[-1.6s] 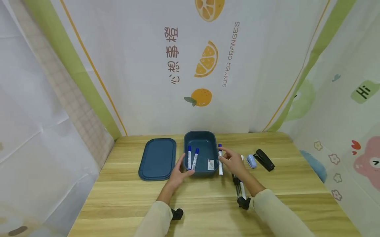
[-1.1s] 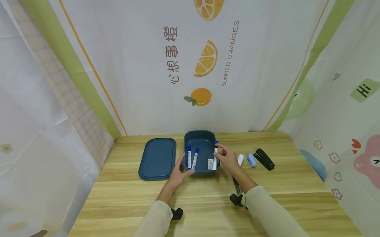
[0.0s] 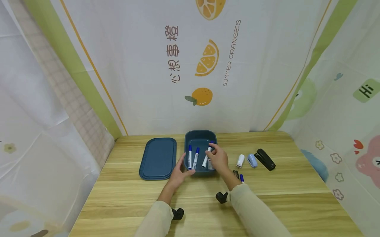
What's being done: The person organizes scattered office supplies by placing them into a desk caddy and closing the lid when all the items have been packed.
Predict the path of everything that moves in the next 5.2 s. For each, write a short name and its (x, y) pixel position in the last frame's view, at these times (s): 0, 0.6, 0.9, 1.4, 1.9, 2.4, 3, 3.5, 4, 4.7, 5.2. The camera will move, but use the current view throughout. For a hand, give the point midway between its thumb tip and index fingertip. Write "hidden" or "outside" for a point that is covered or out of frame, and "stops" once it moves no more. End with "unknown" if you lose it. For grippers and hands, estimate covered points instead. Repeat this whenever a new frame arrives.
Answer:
white marker with blue cap: (207, 155) (201, 160) (206, 160) stops
white marker with blue cap: (242, 179) (242, 179) (242, 179) (242, 179) (242, 179) (242, 179) (242, 179) (242, 179) (244, 191) (245, 193) (241, 185)
right hand: (205, 147) (204, 149) (205, 149) (209, 150) (218, 154) (223, 162) (232, 172) (235, 177) (238, 183) (239, 183) (236, 175)

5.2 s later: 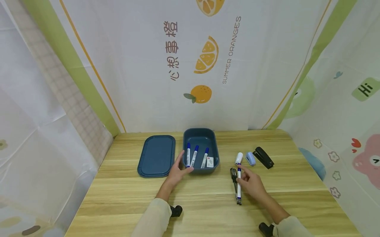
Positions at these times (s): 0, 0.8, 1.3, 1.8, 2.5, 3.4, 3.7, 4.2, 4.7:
white marker with blue cap: (239, 183) (227, 162) (218, 153) (209, 152) (202, 154) (196, 156) stops
right hand: (234, 173) (224, 155) (215, 145) (207, 143) (200, 146) (199, 148) (201, 149) (206, 151) (215, 155)

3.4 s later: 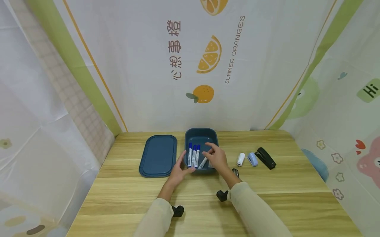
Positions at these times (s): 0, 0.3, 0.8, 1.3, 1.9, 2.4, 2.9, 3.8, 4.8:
black gel pen with clear barrel: (239, 187) (239, 187) (239, 187) (239, 187) (239, 187) (239, 187) (239, 187) (241, 187) (230, 174)
right hand: (201, 148) (202, 149) (208, 151) (217, 156) (228, 167) (233, 173) (233, 175) (233, 176) (229, 162)

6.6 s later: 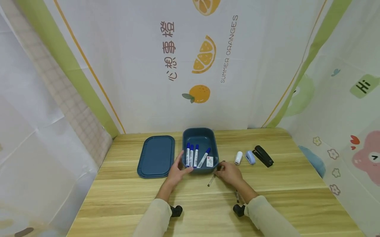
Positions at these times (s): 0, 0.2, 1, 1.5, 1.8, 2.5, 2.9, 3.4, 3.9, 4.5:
black gel pen with clear barrel: (215, 174) (215, 176) (221, 179) (225, 176) (225, 173) (217, 159) (211, 154) (207, 153) (204, 153) (201, 157)
right hand: (214, 170) (215, 171) (218, 173) (219, 170) (220, 164) (213, 153) (206, 149) (202, 147) (200, 147) (205, 150)

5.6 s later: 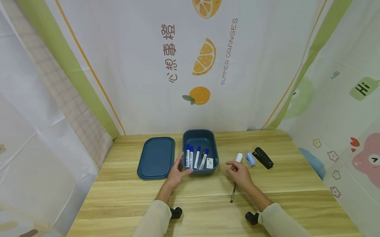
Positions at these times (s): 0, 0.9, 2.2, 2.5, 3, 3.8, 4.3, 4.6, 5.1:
black gel pen with clear barrel: (235, 187) (237, 186) (232, 171) (226, 165) (215, 158) (205, 153) (201, 154) (198, 157) (198, 157)
right hand: (223, 167) (228, 178) (226, 162) (221, 157) (210, 150) (202, 147) (199, 149) (200, 149) (209, 148)

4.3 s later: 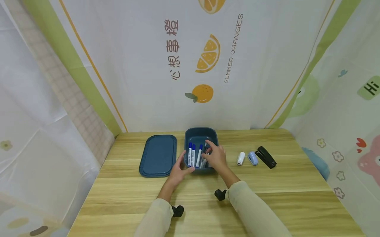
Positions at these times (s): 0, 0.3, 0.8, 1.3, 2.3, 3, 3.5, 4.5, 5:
right hand: (201, 147) (202, 148) (212, 147) (222, 146) (242, 152) (256, 155) (260, 157) (266, 161) (266, 158)

